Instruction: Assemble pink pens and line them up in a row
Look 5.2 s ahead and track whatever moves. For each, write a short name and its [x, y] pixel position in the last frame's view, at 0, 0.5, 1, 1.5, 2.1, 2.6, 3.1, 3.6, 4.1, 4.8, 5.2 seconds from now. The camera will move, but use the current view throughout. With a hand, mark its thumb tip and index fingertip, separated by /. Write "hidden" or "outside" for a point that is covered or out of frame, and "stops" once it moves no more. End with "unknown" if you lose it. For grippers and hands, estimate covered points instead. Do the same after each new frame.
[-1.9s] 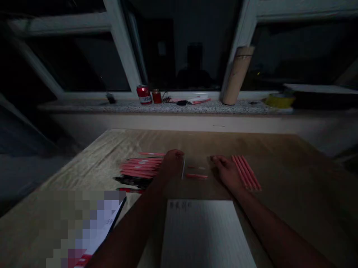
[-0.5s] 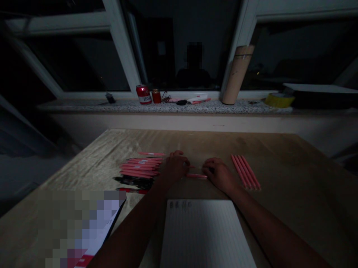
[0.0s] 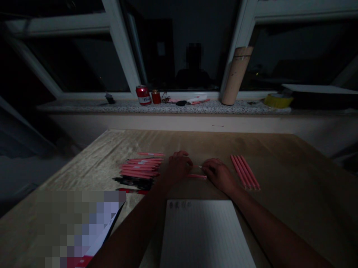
pink pen rear barrel: [197, 176] [197, 176] [197, 176] [197, 176] [195, 176] [203, 168] [205, 164] [205, 164] [205, 164] [205, 167] [207, 162]
thin pink pen insert: [197, 167] [198, 167] [198, 167] [199, 167] [197, 165] [191, 162] [192, 162] [194, 162] hidden hidden hidden
left hand: [191, 167]/[192, 166] [195, 168]/[195, 167] [197, 167]/[197, 168] [197, 168]/[198, 167] [193, 165]/[194, 165] [189, 163]/[188, 163] [188, 163]/[188, 163] [190, 163]/[191, 164] [189, 163]/[193, 161] [193, 160]/[195, 159] [187, 159]/[188, 159]
right hand: [205, 169]/[202, 170] [204, 169]/[201, 169] [204, 168]/[201, 170] [205, 167]/[202, 171] [202, 174]/[199, 170] [205, 170]/[204, 170] [207, 167]/[205, 165] [207, 167]/[205, 163] [206, 168]/[204, 165] [205, 170]/[202, 167] [207, 166]/[206, 164]

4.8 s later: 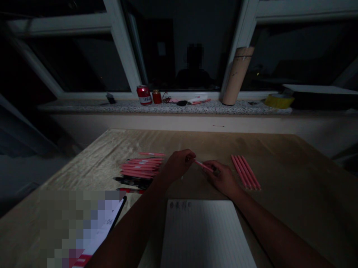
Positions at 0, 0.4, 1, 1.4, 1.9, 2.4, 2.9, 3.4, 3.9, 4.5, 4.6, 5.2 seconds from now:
pink pen rear barrel: [205, 167] [207, 162] [213, 157] [212, 159] [205, 165] [210, 161] [210, 160] [206, 164] [210, 159] [203, 163] stops
white pen refill: [182, 176] [182, 176] [184, 164] [187, 164] [188, 164] [189, 161] [191, 161] [195, 153] [194, 154] [194, 144] [195, 144] [200, 148]
left hand: [194, 160]/[196, 159] [188, 159]/[188, 159] [184, 170]/[180, 168] [183, 170]/[180, 167] [184, 172]/[181, 168] [188, 170]/[181, 166] [186, 167]/[188, 165] [196, 160]/[196, 163] [196, 162]/[196, 165] [197, 152]/[197, 150] [198, 151]/[197, 149] [202, 155]/[201, 154]
right hand: [206, 170]/[203, 167] [207, 167]/[207, 164] [212, 163]/[212, 161] [209, 165]/[211, 162] [206, 170]/[204, 167] [209, 164]/[210, 157] [208, 165]/[210, 158] [205, 170]/[206, 167] [208, 165]/[209, 158] [205, 169]/[202, 164] stops

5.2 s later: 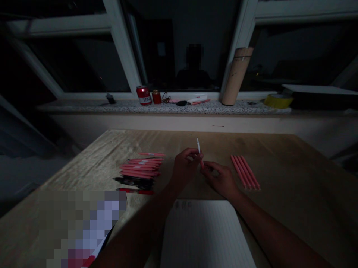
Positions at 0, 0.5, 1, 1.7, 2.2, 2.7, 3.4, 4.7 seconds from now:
left hand: [202, 155]/[200, 154] [200, 153]/[200, 152] [204, 158]/[202, 154] [204, 157]/[201, 155] [203, 156]/[200, 154] [203, 156]/[204, 164] [204, 157]/[203, 159] [180, 161]/[181, 160]

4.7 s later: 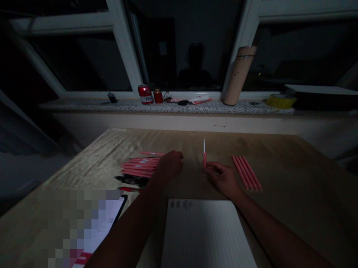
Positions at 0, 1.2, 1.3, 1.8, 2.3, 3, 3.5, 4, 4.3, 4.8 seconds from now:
pink pen rear barrel: [205, 161] [200, 165] [199, 165] [198, 166] [198, 166] [198, 166] [198, 167] [199, 165] stops
white pen refill: [204, 147] [198, 151] [197, 151] [194, 153] [194, 153] [195, 153] [195, 154] [196, 154] [197, 151] [199, 150]
left hand: [181, 161]/[182, 160] [191, 147]/[191, 144] [191, 145]/[192, 142] [190, 143]/[191, 141] [191, 143]/[192, 141] [192, 143]/[192, 142] [192, 143]/[192, 142] [196, 147]/[195, 146] [199, 151]/[197, 150] [186, 160]/[185, 160]
right hand: [206, 170]/[204, 167] [204, 174]/[200, 171] [203, 175]/[200, 172] [202, 176]/[198, 174] [202, 176]/[199, 174] [202, 176]/[198, 173] [202, 176]/[199, 173] [203, 175]/[199, 173] [203, 174]/[200, 172] [204, 173]/[201, 170]

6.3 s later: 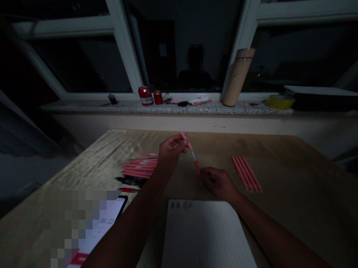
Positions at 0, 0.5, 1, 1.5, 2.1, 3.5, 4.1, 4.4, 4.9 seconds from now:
pink pen front barrel: [186, 140] [190, 143] [190, 143] [196, 148] stops
left hand: [189, 141]/[189, 138] [193, 144]/[192, 141] [192, 143]/[192, 141] [198, 150]/[198, 148] [199, 151]/[200, 148] [202, 156]/[199, 147] [202, 155]/[198, 144] stops

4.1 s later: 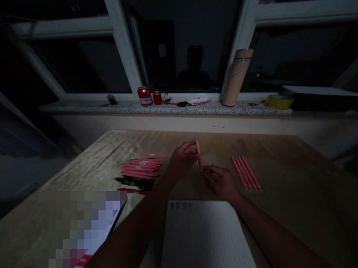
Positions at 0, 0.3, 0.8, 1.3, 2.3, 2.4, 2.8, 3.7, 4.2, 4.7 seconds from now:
pink pen rear barrel: [201, 165] [201, 165] [200, 165] [200, 165] [213, 161] [214, 162] [209, 168] [210, 171] [209, 173] [209, 175]
pink pen front barrel: [198, 148] [198, 149] [197, 149] [197, 149] [203, 165] [203, 168] [214, 151] [212, 152] [210, 152] [209, 153]
left hand: [201, 155]/[197, 144] [202, 156]/[197, 145] [201, 156]/[196, 145] [201, 156]/[195, 147] [200, 167]/[197, 175] [201, 172]/[199, 179] [209, 179]/[211, 184] [213, 184]/[215, 188] stops
right hand: [204, 174]/[201, 173] [204, 174]/[201, 173] [204, 175]/[202, 173] [203, 175]/[201, 173] [222, 160]/[220, 158] [223, 159]/[221, 158] [213, 163]/[209, 160] [211, 166]/[206, 163] [212, 167]/[206, 166] [210, 168]/[208, 167]

